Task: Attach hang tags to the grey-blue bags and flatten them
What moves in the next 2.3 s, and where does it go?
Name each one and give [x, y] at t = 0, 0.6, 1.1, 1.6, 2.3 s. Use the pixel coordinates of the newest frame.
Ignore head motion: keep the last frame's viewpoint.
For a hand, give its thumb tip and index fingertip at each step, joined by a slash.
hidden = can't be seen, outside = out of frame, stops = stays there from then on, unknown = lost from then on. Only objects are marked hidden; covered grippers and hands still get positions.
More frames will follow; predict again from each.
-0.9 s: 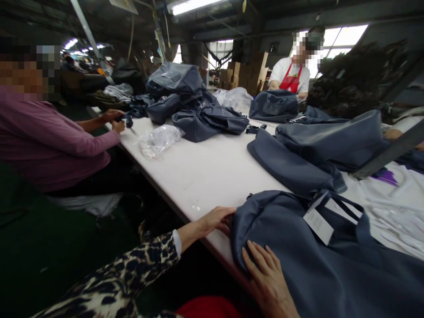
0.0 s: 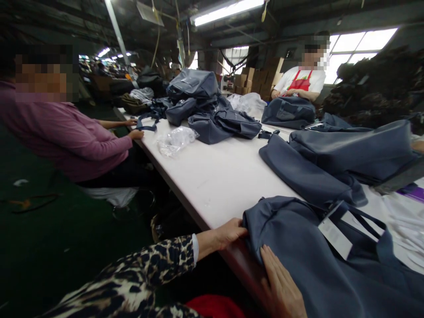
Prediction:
grey-blue duffel bag with hang tags: [331, 265] [342, 278] outside [356, 316] [342, 302]
left hand: [254, 235]/[255, 234] [243, 213]/[244, 212] [305, 280]/[319, 260] [293, 287]/[311, 268] [372, 311]/[365, 304]
right hand: [269, 274]/[266, 252] [267, 278]/[252, 253] [296, 309]/[283, 278] outside/[355, 303] outside/[351, 308]

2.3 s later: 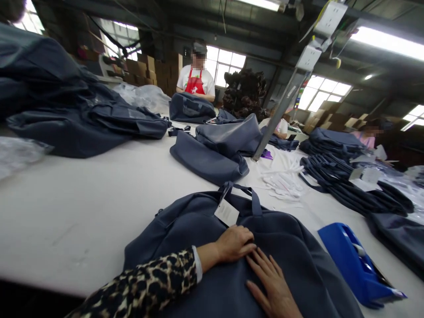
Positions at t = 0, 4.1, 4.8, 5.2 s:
grey-blue duffel bag with hang tags: [242, 256] [238, 231] [236, 244] [231, 248]
left hand: [255, 248]/[253, 246] [206, 216]/[200, 222] unknown
right hand: [250, 281]/[245, 258] [290, 252]/[285, 227] [290, 229]/[287, 231] [275, 228]/[275, 233]

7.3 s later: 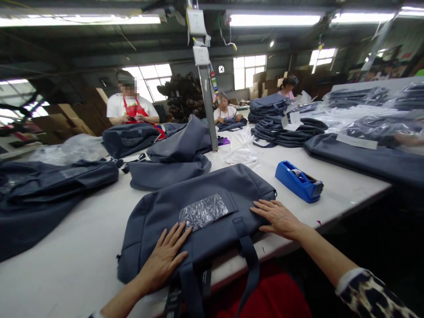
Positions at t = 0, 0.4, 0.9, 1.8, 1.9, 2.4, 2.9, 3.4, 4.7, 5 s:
grey-blue duffel bag with hang tags: [200, 217] [203, 218] [206, 221] [202, 227] [204, 221] stops
left hand: [184, 251]/[190, 230] [174, 203]/[175, 193] [176, 196]/[174, 201] [181, 198]/[183, 190] [191, 214]/[196, 201] [198, 226]/[203, 211] [204, 206]/[205, 206] [208, 195]/[201, 204] [203, 210]/[205, 207] [199, 213]/[204, 210]
right hand: [260, 227]/[250, 210] [236, 190]/[232, 181] [228, 183]/[227, 177] [228, 189]/[227, 180] [231, 199]/[228, 189] [235, 201]/[231, 193] outside/[219, 312] [214, 229]/[215, 230] unknown

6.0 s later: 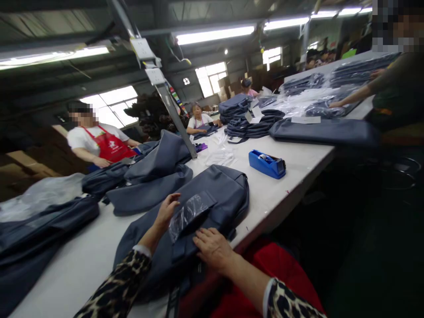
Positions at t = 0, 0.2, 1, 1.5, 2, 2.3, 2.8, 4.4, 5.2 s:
grey-blue duffel bag with hang tags: [189, 223] [193, 216] [189, 216] [185, 220] [186, 223] [180, 227] [181, 224] [187, 219] [187, 220]
left hand: [182, 202]/[184, 197] [178, 227]/[179, 218] [149, 271]/[159, 254] [138, 283]/[125, 265] [132, 282]/[139, 273] [113, 293]/[137, 275] [130, 274]/[142, 265] [137, 275]/[147, 272] [129, 286]/[133, 283]
right hand: [196, 255]/[193, 239] [201, 250]/[193, 238] [201, 251]/[191, 238] [172, 249]/[167, 251] [164, 263]/[158, 257] [154, 256]/[153, 257] [146, 273]/[148, 265] [160, 286]/[141, 283] [152, 292]/[153, 291]

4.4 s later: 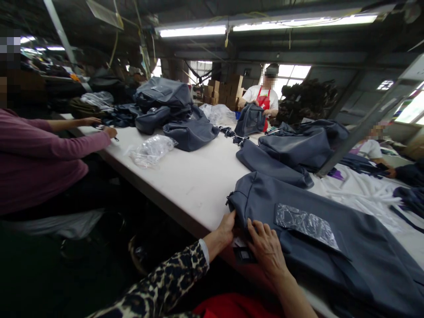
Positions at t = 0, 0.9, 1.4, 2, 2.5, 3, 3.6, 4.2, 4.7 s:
grey-blue duffel bag with hang tags: [311, 234] [295, 226] [274, 220] [298, 232] [283, 223] [282, 222] [293, 230] [293, 231] [296, 233]
left hand: [239, 209]/[243, 214] [234, 208]/[235, 209] [219, 192]/[220, 193] [281, 230]/[279, 221] [299, 242]/[310, 234] [297, 239]/[308, 231] [334, 296]/[338, 282] outside/[337, 317] outside
right hand: [250, 236]/[247, 220] [244, 232]/[244, 231] [304, 274]/[303, 259] outside outside/[360, 297] [350, 307]/[343, 303] outside/[340, 310] outside outside/[398, 300]

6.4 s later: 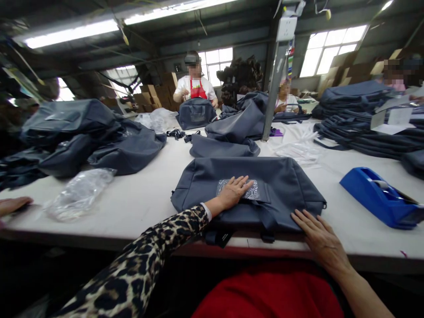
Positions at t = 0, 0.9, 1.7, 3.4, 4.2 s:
grey-blue duffel bag with hang tags: [246, 190] [253, 184] [266, 175] [288, 157] [252, 204]
left hand: [240, 193]/[253, 182] [238, 214]/[246, 197] [257, 176]/[257, 170] unknown
right hand: [312, 231]/[292, 215] [315, 200]/[308, 192] [297, 221]/[293, 216] [312, 186]/[313, 167] [271, 244]/[263, 224]

